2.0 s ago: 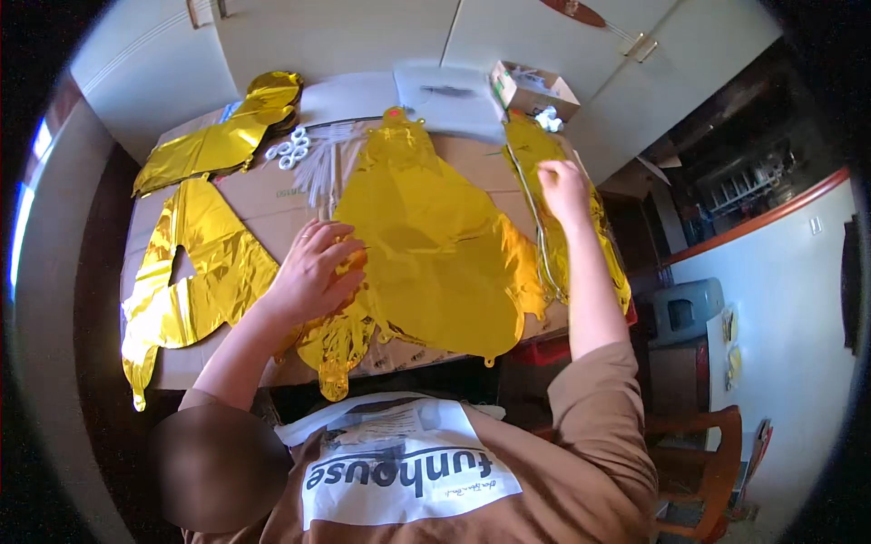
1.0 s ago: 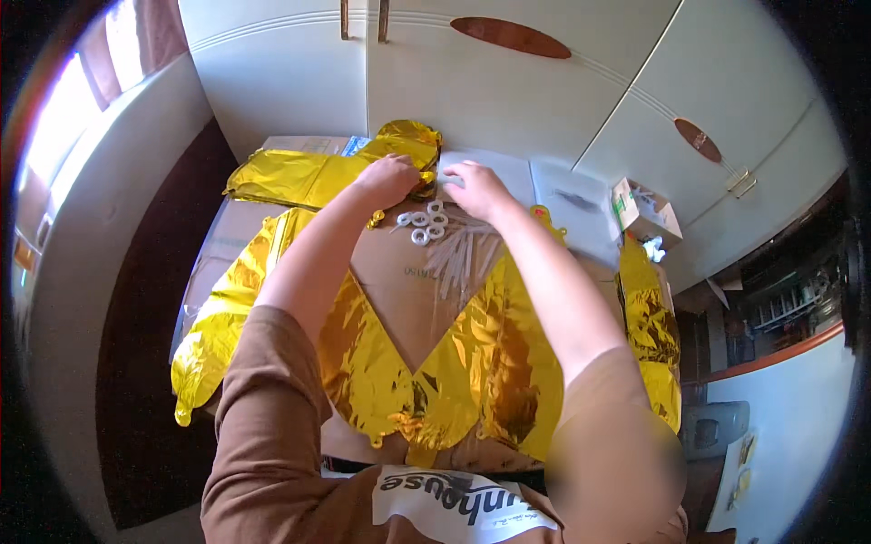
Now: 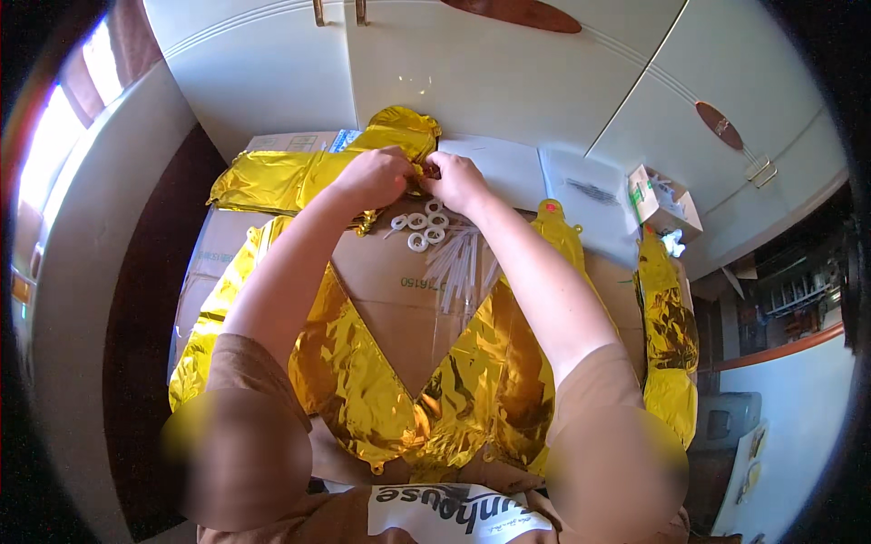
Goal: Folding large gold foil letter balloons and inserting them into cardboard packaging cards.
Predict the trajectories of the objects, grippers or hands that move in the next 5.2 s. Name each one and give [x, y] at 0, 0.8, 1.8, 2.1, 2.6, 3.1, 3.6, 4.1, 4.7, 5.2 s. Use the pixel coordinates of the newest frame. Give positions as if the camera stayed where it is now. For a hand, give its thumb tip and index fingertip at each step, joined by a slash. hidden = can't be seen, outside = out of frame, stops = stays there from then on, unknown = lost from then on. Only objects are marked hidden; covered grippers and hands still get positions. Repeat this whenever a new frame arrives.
gold foil letter balloon: [327, 173] [323, 174] [207, 84] [110, 94] [606, 315] [695, 416] [649, 440] [566, 373] [560, 380] [558, 387]
left hand: [402, 175]/[411, 170] [393, 157]/[384, 158] [176, 35]/[164, 33] unknown
right hand: [423, 184]/[426, 163] [409, 179]/[408, 169] [396, 191]/[387, 174] [396, 152]/[399, 124] [707, 285]/[611, 83] [843, 337]/[838, 332] [642, 487]/[648, 478] [566, 453]/[566, 447] [563, 458]/[562, 452] [560, 467]/[561, 457]

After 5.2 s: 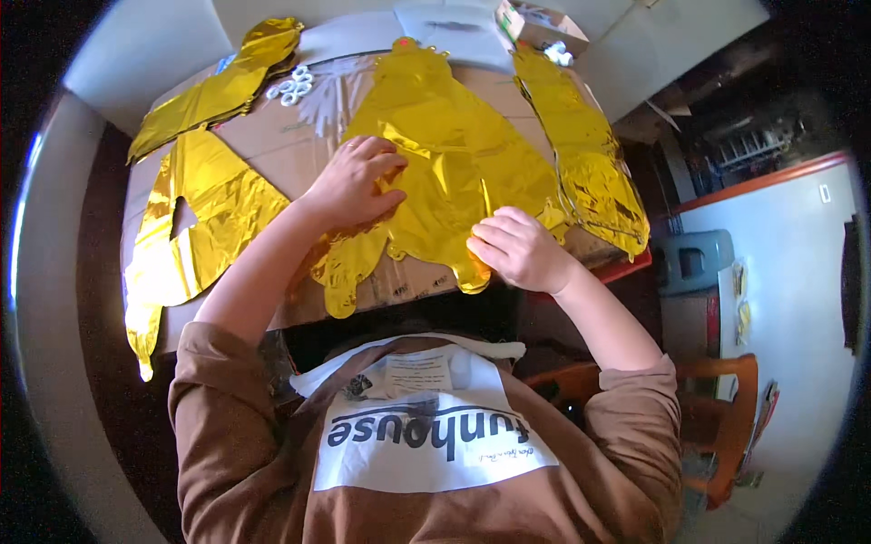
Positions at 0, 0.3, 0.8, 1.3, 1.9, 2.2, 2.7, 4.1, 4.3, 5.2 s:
gold foil letter balloon: [446, 170] [459, 181] [460, 180] [453, 183] [457, 184] [456, 183] [438, 173] [441, 183] [442, 189] [436, 182]
left hand: [396, 193]/[403, 161] [394, 194]/[398, 163] [394, 197]/[400, 163] [367, 194]/[364, 163] [423, 202]/[431, 175] [425, 205]/[431, 179] [421, 199]/[435, 175] [421, 201]/[434, 173] [422, 188]/[428, 162] [458, 220]/[474, 199]
right hand: [486, 257]/[480, 243] [534, 290]/[547, 281] [516, 264]/[509, 272] [524, 274]/[518, 272] [525, 262]/[519, 265] [528, 262]/[528, 262] [455, 271]/[464, 258] [479, 240]/[477, 215] [479, 242]/[478, 214] [492, 310]/[490, 272]

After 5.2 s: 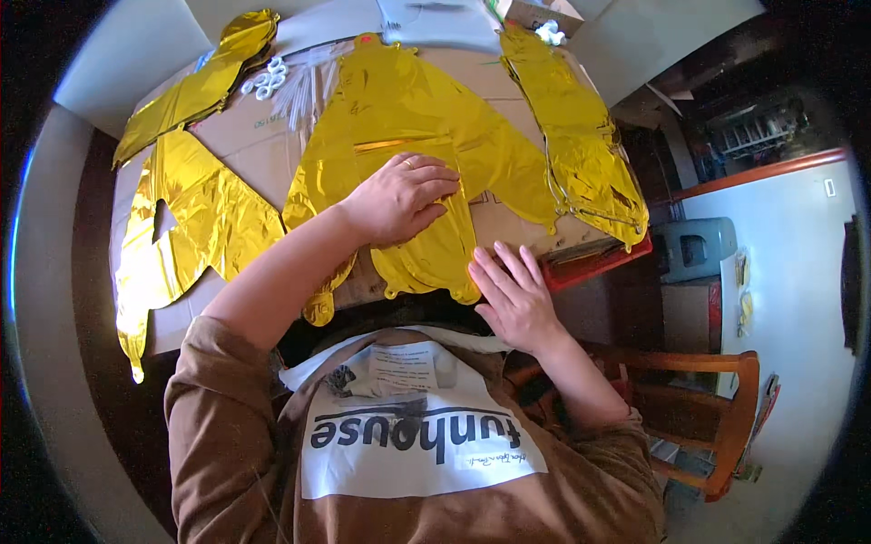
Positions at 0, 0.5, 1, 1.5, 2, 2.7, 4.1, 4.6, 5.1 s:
gold foil letter balloon: [415, 170] [414, 162] [416, 167] [415, 161] [411, 158] [414, 161] [409, 169] [404, 185] [404, 175]
gold foil letter A balloon: [347, 166] [347, 166] [347, 166] [347, 166] [347, 166] [347, 166] [344, 177] [334, 200] [334, 197]
left hand: [439, 210]/[456, 187] [438, 203]/[453, 181] [440, 193]/[429, 134] [441, 195]/[430, 137] [444, 194]/[425, 136] [413, 135]/[403, 107] [407, 116]/[413, 104] [331, 228]/[323, 190] [331, 229]/[324, 190]
right hand: [477, 305]/[474, 265] [465, 240]/[462, 216] [472, 206]/[475, 176] [467, 119]/[487, 121] [459, 120]/[451, 107] [447, 141]/[436, 119] [452, 164]/[443, 144] [456, 178]/[448, 155] [457, 169]/[446, 146]

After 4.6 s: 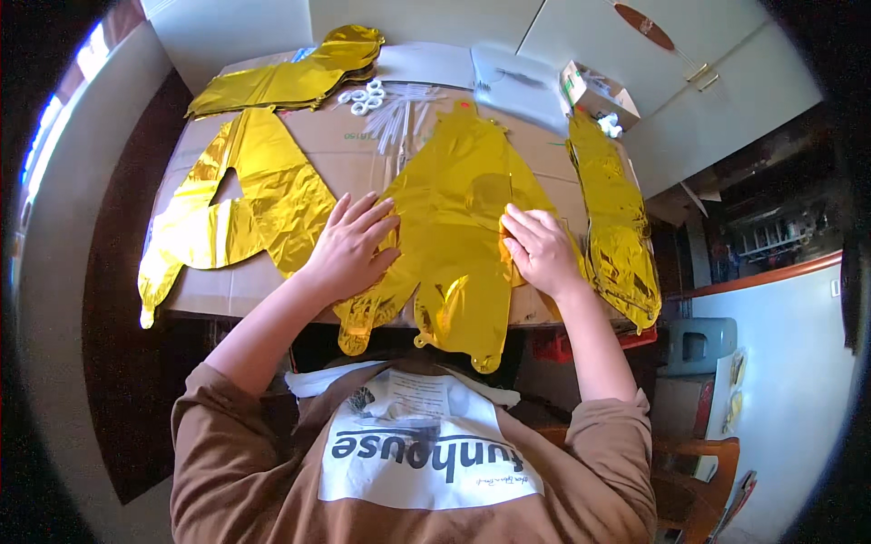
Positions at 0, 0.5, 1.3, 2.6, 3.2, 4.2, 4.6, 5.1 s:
gold foil letter A balloon: [412, 228] [415, 224] [410, 226] [411, 231] [415, 225] [422, 210] [441, 214] [443, 216]
right hand: [511, 240]/[508, 218] [512, 232]/[509, 210] [506, 238]/[503, 213] [509, 236]/[505, 211] [505, 235]/[504, 211] [547, 244]/[560, 229] [565, 305]/[588, 309] [505, 306]/[516, 302]

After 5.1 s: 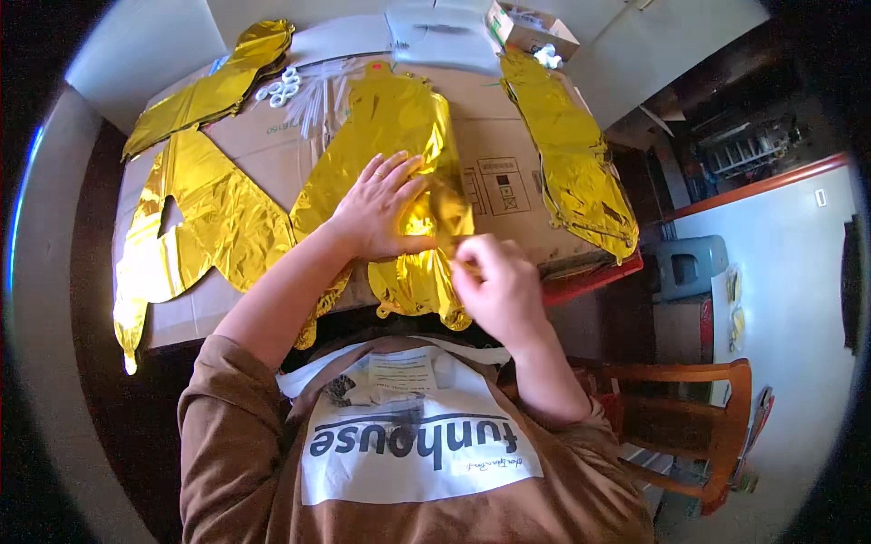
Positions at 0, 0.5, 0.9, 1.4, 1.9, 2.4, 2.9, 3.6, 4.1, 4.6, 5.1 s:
gold foil letter A balloon: [374, 184] [384, 180] [383, 178] [383, 179] [383, 180] [386, 179] [383, 181] [384, 180] [390, 184] [396, 183] [387, 182]
left hand: [428, 243]/[428, 171] [414, 235]/[426, 171] [411, 237]/[427, 173] [409, 235]/[433, 172] [415, 238]/[437, 174] [415, 239]/[440, 173] [415, 241]/[437, 173] [419, 240]/[436, 171] [432, 242]/[440, 172] [429, 241]/[438, 171] [424, 240]/[432, 171]
right hand: [460, 262]/[470, 255] [480, 169]/[478, 151] [484, 169]/[479, 146] [482, 158]/[489, 143] [477, 163]/[487, 141] [473, 128]/[483, 122] [470, 132]/[471, 119] [464, 145]/[457, 117] [512, 212]/[485, 205] [547, 195]/[543, 193] [439, 184]/[428, 181]

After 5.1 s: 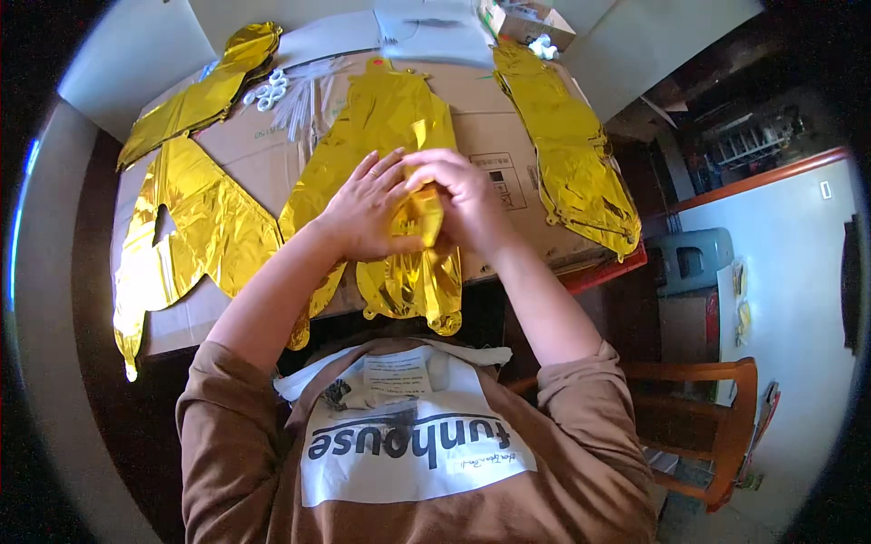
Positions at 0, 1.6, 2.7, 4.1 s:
gold foil letter A balloon: [374, 184] [378, 189] [379, 191] [380, 201]
left hand: [416, 241]/[422, 170] [401, 222]/[423, 185] [389, 204]/[406, 160] [436, 132]/[441, 117]
right hand: [427, 184]/[415, 182] [444, 182]/[436, 153] [447, 193]/[442, 157] [447, 213]/[441, 168]

